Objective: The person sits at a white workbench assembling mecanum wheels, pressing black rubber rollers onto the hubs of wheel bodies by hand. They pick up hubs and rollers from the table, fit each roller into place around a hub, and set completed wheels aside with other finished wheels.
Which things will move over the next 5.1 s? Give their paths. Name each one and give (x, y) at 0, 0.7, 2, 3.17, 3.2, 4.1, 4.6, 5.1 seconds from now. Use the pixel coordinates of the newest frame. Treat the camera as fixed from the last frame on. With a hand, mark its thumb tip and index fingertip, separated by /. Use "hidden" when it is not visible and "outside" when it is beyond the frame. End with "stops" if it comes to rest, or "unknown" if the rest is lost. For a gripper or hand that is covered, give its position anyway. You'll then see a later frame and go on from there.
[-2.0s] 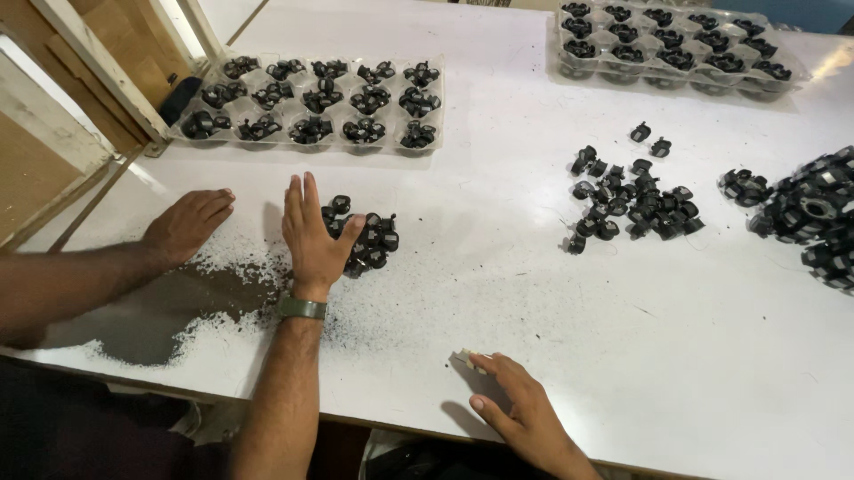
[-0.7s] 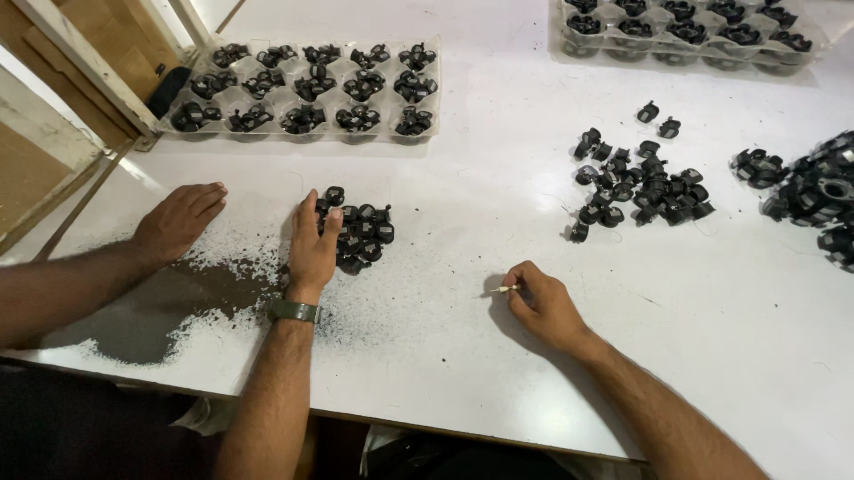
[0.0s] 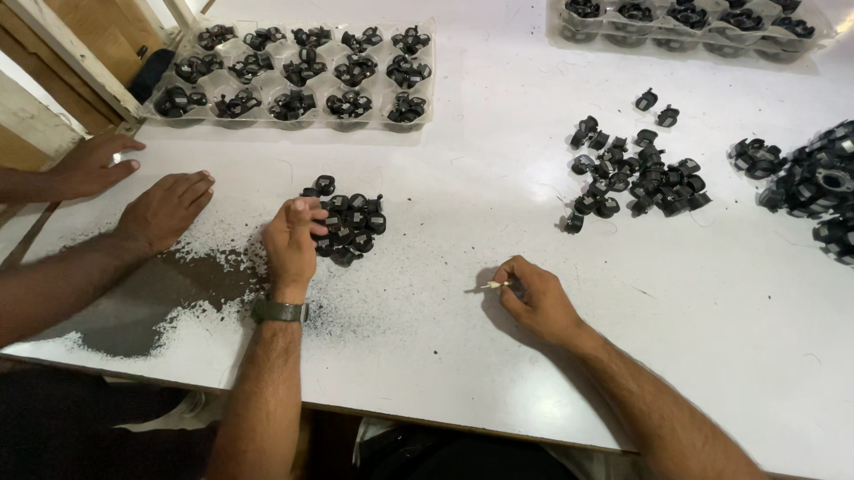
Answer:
small blade tool with pale handle: (492, 285) (519, 342) (517, 369) (524, 373) (521, 372) (528, 387) (513, 411) (513, 425)
black spool-shaped roller: hidden (413, 315) (497, 394) (498, 395) stops
black spool-shaped roller: hidden (397, 308) (420, 326) stops
black spool-shaped roller: hidden (415, 291) (441, 307) stops
left hand: (300, 187)/(321, 191) (418, 332)/(415, 301) (488, 412)/(475, 352) (509, 408)/(499, 374) (509, 406)/(501, 375) (491, 418)/(482, 390) (485, 406)/(484, 395) (493, 402)/(491, 397)
right hand: (501, 289)/(499, 282) (529, 345)/(530, 338) (508, 415)/(513, 381) (507, 424)/(523, 381) (503, 422)/(519, 380) (512, 413)/(523, 397) (502, 423)/(508, 411) (502, 424)/(508, 414)

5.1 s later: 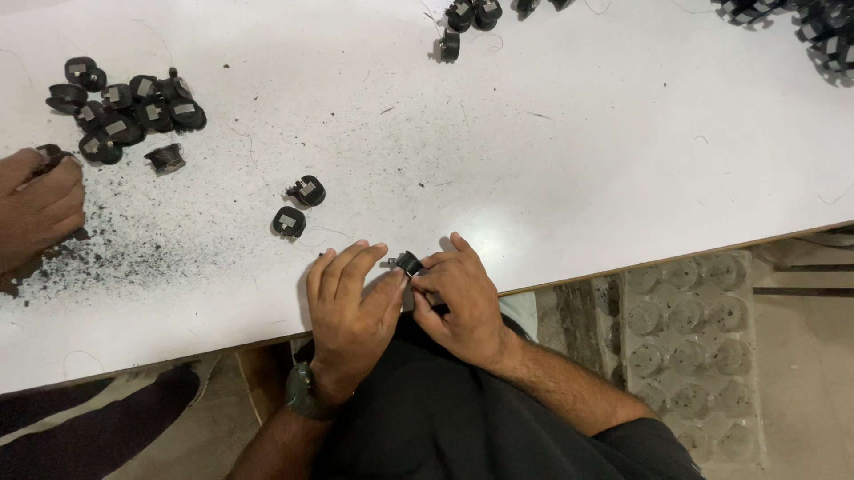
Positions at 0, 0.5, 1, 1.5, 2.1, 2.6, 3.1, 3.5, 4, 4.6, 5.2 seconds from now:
small blade tool with pale handle: (426, 292) (416, 285) (421, 264) (427, 243) (424, 249) (425, 248) (416, 251) (418, 273) (421, 300) (452, 241) (423, 241)
black spool-shaped roller: (408, 263) (405, 264) (404, 264) (411, 269) (406, 273) (406, 273) (406, 277) (401, 276) (406, 274) (439, 223) (452, 204)
black spool-shaped roller: (288, 223) (288, 223) (288, 223) (288, 223) (288, 223) (288, 223) (288, 223) (288, 223) (288, 223) (288, 223) (402, 273)
left hand: (399, 277)/(396, 273) (391, 280)/(392, 273) (387, 279)/(384, 273) (382, 276)/(380, 266) (377, 292)/(377, 285) (380, 283)/(379, 276) (394, 282)/(391, 274) (381, 285)/(377, 285) (391, 287)/(385, 287) (313, 239)/(290, 230) (400, 290)/(398, 260)
right hand: (415, 294)/(417, 283) (415, 303)/(415, 297) (421, 298)/(411, 289) (416, 288)/(418, 257) (407, 292)/(414, 266) (408, 293)/(415, 267) (404, 298)/(410, 269) (407, 296)/(411, 266) (413, 301)/(414, 292) (453, 251)/(452, 239) (413, 292)/(412, 254)

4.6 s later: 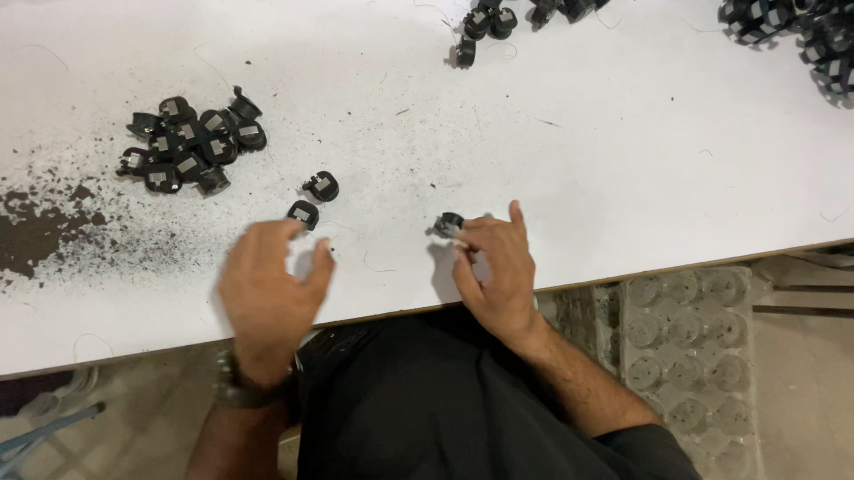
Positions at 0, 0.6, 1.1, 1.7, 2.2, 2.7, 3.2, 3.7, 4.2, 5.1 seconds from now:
small blade tool with pale handle: (460, 243) (432, 242) (438, 253) (442, 258) (435, 259) (434, 283) (429, 302) (428, 303) (418, 293) (428, 258)
black spool-shaped roller: (448, 224) (463, 206) stops
black spool-shaped roller: (303, 215) (410, 272) (416, 270) (416, 273) (412, 276) (410, 277) (410, 276) (411, 276) (409, 276) (413, 283)
left hand: (324, 234)/(303, 224) (407, 288)/(407, 259) (401, 290)/(402, 279) (405, 292)/(404, 284) (406, 294)/(403, 286) (394, 294)/(394, 289) (397, 296)/(397, 293) (396, 292)/(397, 286) (397, 293)/(398, 286) (393, 286)/(394, 280)
right hand: (460, 252)/(460, 241) (419, 291)/(420, 254) (418, 291)/(433, 270) (453, 281)/(432, 265) (412, 299)/(419, 266) (429, 307)/(429, 288) (421, 307)/(422, 297) (423, 307)/(422, 297) (419, 304)/(418, 301) (418, 301)/(421, 275)

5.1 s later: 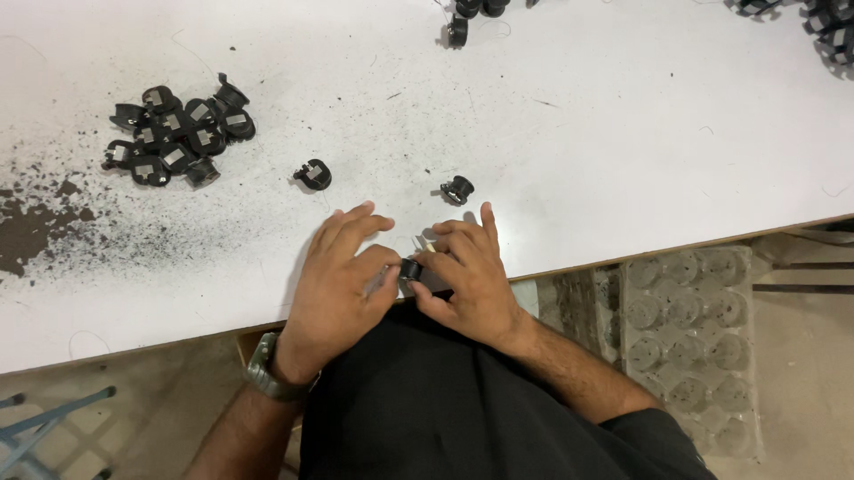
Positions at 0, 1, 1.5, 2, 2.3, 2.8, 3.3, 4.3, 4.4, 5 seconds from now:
small blade tool with pale handle: (424, 244) (426, 248) (422, 248) (428, 295) (428, 295) (449, 239) (414, 241) (425, 279) (425, 293) (428, 296)
black spool-shaped roller: (410, 269) (408, 269) (405, 272) (411, 266) (411, 267) (449, 204) stops
black spool-shaped roller: (314, 175) (314, 175) (314, 175) (314, 175) (314, 175) (319, 175) (401, 272) (407, 269) stops
left hand: (390, 273)/(391, 267) (393, 286)/(392, 281) (381, 277)/(375, 279) (396, 277)/(391, 275) (397, 278)/(391, 278) (317, 173)/(283, 152) (388, 287)/(399, 257) (396, 286)/(390, 271) (395, 285)/(389, 274) (395, 285)/(394, 278)
right hand: (415, 288)/(418, 262) (410, 289)/(421, 265) (412, 290)/(416, 261) (420, 296)/(421, 285) (418, 294)/(419, 287) (453, 256)/(442, 247) (405, 288)/(406, 251) (423, 298)/(423, 288) stops

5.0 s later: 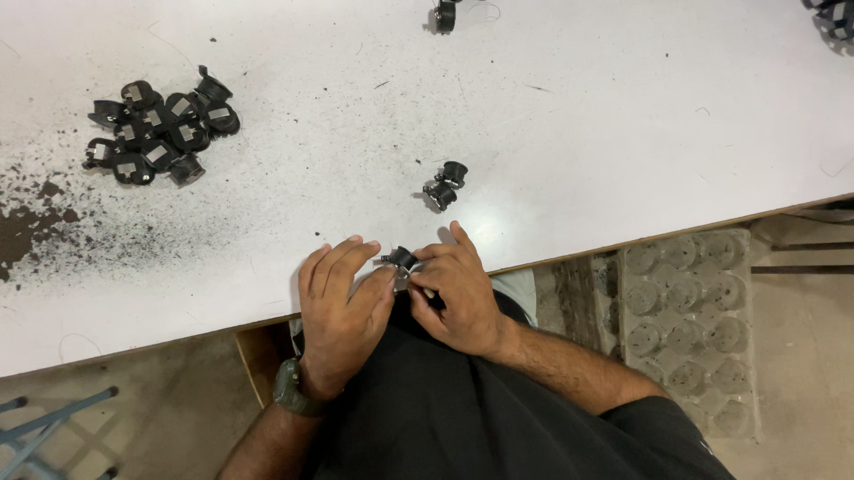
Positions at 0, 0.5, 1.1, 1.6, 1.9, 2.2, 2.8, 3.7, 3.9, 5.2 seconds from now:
small blade tool with pale handle: (422, 288) (421, 293) (409, 281) (408, 277) (424, 232) (410, 241) (411, 245) (414, 285) (414, 282) (393, 241)
black spool-shaped roller: (402, 260) (401, 261) (397, 260) (398, 261) (398, 260) (398, 269) (399, 270) (407, 264) (409, 263) (476, 9)
black spool-shaped roller: (185, 169) (185, 169) (185, 169) (185, 169) (185, 169) (185, 169) (185, 169) (185, 169) (185, 169) (289, 219)
left hand: (389, 278)/(386, 271) (392, 275)/(390, 271) (388, 276)/(386, 273) (386, 281)/(382, 271) (385, 273)/(372, 253) (382, 274)/(380, 263) (388, 280)/(385, 272) (393, 275)/(386, 275) (398, 274)/(392, 272) (309, 232)/(280, 216)
right hand: (412, 288)/(415, 281) (409, 290)/(410, 283) (411, 294)/(412, 291) (415, 291)/(405, 286) (410, 278)/(411, 246) (400, 287)/(402, 255) (398, 289)/(405, 257) (413, 295)/(413, 288) (415, 292)/(414, 284) (409, 264)/(385, 263)

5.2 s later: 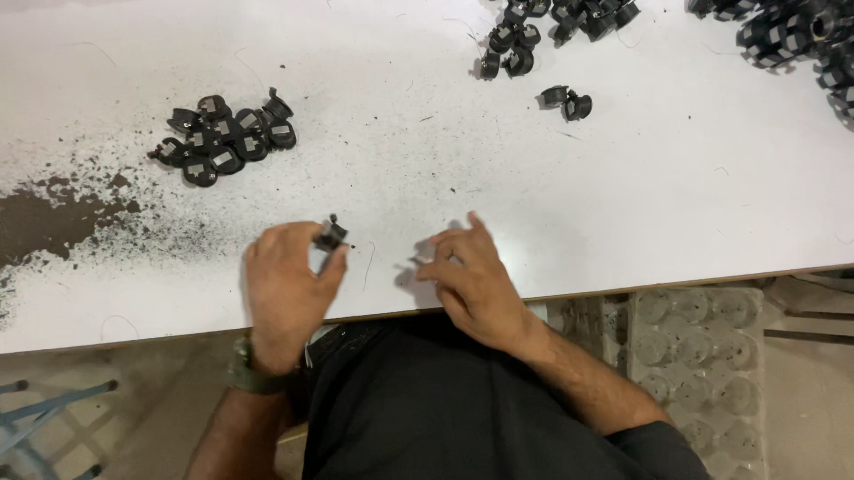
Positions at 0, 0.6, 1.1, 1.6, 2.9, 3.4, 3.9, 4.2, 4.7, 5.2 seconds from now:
small blade tool with pale handle: (423, 264) (440, 247) (443, 250) (445, 247) (442, 299) (442, 299) (442, 300) (442, 300) (429, 292) (428, 284)
black spool-shaped roller: (330, 235) (422, 270) (427, 269) (436, 268) (424, 269) stops
left hand: (343, 249)/(319, 231) (407, 288)/(406, 244) (413, 294)/(414, 286) (422, 283)/(428, 269) (406, 290)/(402, 284) (423, 294)/(413, 278) (408, 287)/(408, 285) (411, 282)/(410, 278) (405, 285)/(407, 283) (408, 290)/(411, 283)
right hand: (435, 288)/(414, 284) (421, 293)/(430, 256) (424, 291)/(436, 262) (426, 289)/(436, 259) (436, 300)/(434, 286) (431, 300)/(433, 287) (432, 298)/(430, 287) (433, 300)/(431, 289) (431, 306)/(430, 301) (432, 301)/(426, 295)

